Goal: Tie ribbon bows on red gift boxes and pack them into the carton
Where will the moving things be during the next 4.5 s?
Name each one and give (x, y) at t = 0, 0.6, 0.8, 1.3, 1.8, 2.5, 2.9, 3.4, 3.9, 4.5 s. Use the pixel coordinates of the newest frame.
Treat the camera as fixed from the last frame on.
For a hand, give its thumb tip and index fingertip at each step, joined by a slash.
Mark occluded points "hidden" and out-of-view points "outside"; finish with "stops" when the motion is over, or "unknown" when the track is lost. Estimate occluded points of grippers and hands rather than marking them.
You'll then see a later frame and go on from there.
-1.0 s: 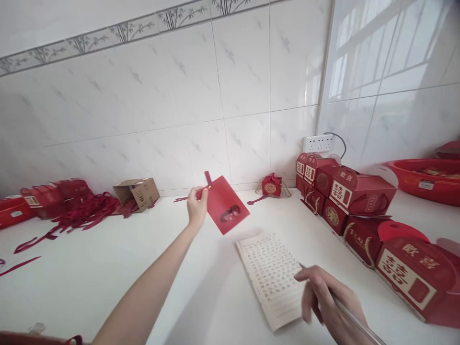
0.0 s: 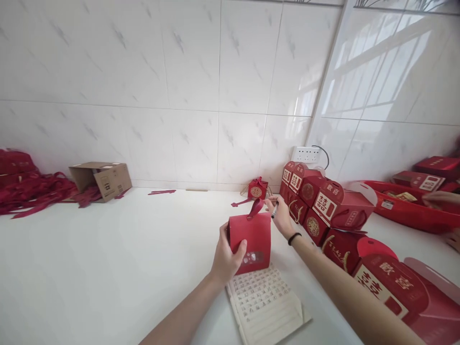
red gift pouch with window and ribbon loop: (251, 242) (254, 242) (253, 241) (244, 241) (245, 248) (248, 256) (251, 261) (250, 258) stops
clear pen with black grip: (275, 208) (256, 186) (267, 184) (288, 215) (276, 251) (278, 264) (279, 264) (278, 260) (278, 263) (276, 259)
small red gift box with gold cord handles: (257, 190) (255, 191) (261, 188) (275, 216) (279, 215) stops
left hand: (245, 241)/(235, 225) (248, 251)/(241, 233) (246, 248)/(239, 229) (239, 237)/(230, 223) (230, 226)/(232, 227) (243, 233)/(241, 239) (245, 236)/(256, 237) (242, 238)/(254, 227) (243, 235)/(251, 229) (242, 232)/(248, 225)
right hand: (266, 198)/(268, 203) (248, 188)/(260, 183) (259, 186)/(272, 182) (276, 205)/(285, 207) (258, 225)/(259, 228) (255, 241)/(256, 234) (253, 235)/(260, 239) (254, 235)/(265, 241) (254, 235)/(268, 245) (255, 233)/(270, 242)

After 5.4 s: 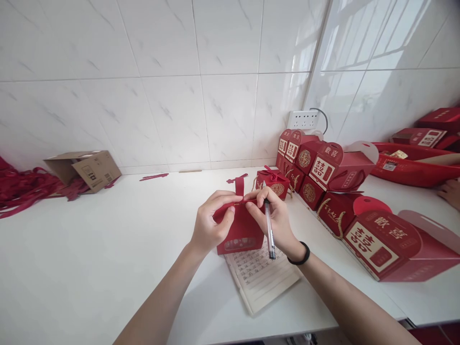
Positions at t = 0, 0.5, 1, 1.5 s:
red gift pouch with window and ribbon loop: (240, 228) (239, 228) (241, 226) (184, 177)
clear pen with black grip: (269, 225) (265, 222) (271, 208) (272, 202)
left hand: (232, 208)/(244, 202) (234, 203)/(242, 200) (228, 213)/(222, 179) (172, 191)/(175, 187)
right hand: (248, 202)/(261, 210) (246, 200)/(261, 207) (256, 194)/(263, 201) (264, 191)/(262, 199)

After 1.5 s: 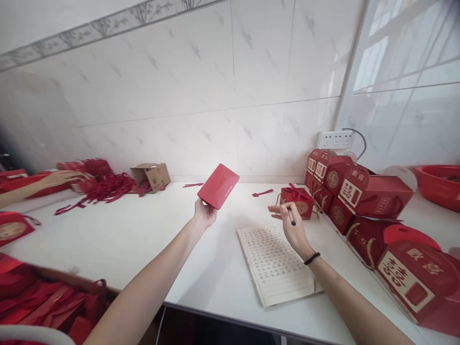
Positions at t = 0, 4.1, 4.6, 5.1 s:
red gift pouch with window and ribbon loop: (218, 186) outside hidden hidden
clear pen with black grip: (290, 215) hidden (271, 240) (360, 266)
left hand: (209, 196)/(212, 193) outside unknown

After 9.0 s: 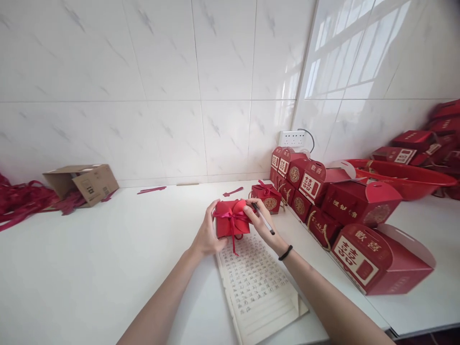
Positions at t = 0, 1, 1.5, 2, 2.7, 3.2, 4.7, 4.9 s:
clear pen with black grip: (262, 218) (267, 226) (269, 227) (269, 231) (268, 224) (273, 222) stops
left hand: (224, 237)/(217, 201) (231, 226)/(232, 222) (226, 217)/(227, 220) (227, 216)/(228, 219) (228, 219)/(228, 223) (231, 222)/(232, 221) (233, 224)/(234, 225) (232, 224)/(234, 225)
right hand: (246, 205)/(246, 205) (244, 212)/(248, 218) (243, 220)/(254, 229) (246, 230)/(261, 241) (247, 212)/(253, 218) (245, 215)/(251, 215) (246, 211)/(255, 213) (246, 212)/(256, 214)

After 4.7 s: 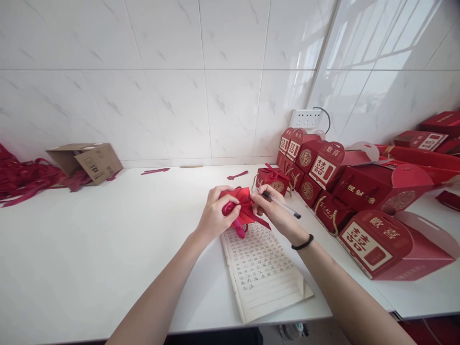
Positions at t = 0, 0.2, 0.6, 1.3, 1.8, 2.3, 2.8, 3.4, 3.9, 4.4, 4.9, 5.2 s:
clear pen with black grip: (279, 203) (283, 204) (284, 204) (276, 209) (271, 216) (274, 206) (263, 220) (258, 217) stops
left hand: (237, 206)/(239, 207) (236, 206)/(238, 207) (237, 206)/(239, 207) (236, 205)/(238, 207) (233, 201)/(236, 201) (224, 198)/(225, 201) (227, 208)/(227, 200) (230, 203)/(227, 204) (225, 201)/(221, 210) (220, 201)/(221, 202) (224, 200)/(225, 199) (225, 203)/(224, 201)
right hand: (252, 193)/(261, 196) (252, 194)/(262, 196) (254, 192)/(262, 198) (257, 196)/(265, 195) (251, 197)/(257, 197) (255, 193)/(260, 195) (240, 231)/(252, 198) (241, 223)/(252, 200) stops

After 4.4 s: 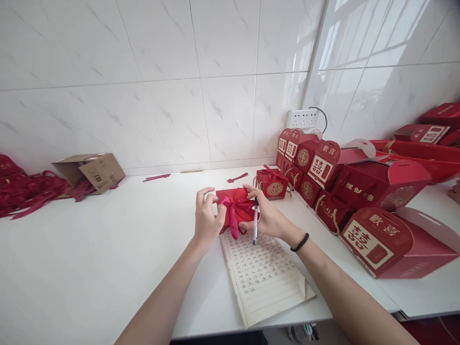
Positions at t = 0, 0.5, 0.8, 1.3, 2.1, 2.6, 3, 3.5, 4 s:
clear pen with black grip: (256, 220) (255, 219) (255, 217) (255, 221) (256, 220) (264, 217) (269, 215) stops
right hand: (240, 224)/(246, 201) (239, 223)/(248, 201) (239, 223)/(248, 202) (239, 224)/(247, 202) (240, 220)/(247, 201) (249, 202)/(254, 202) (252, 197)/(257, 200) stops

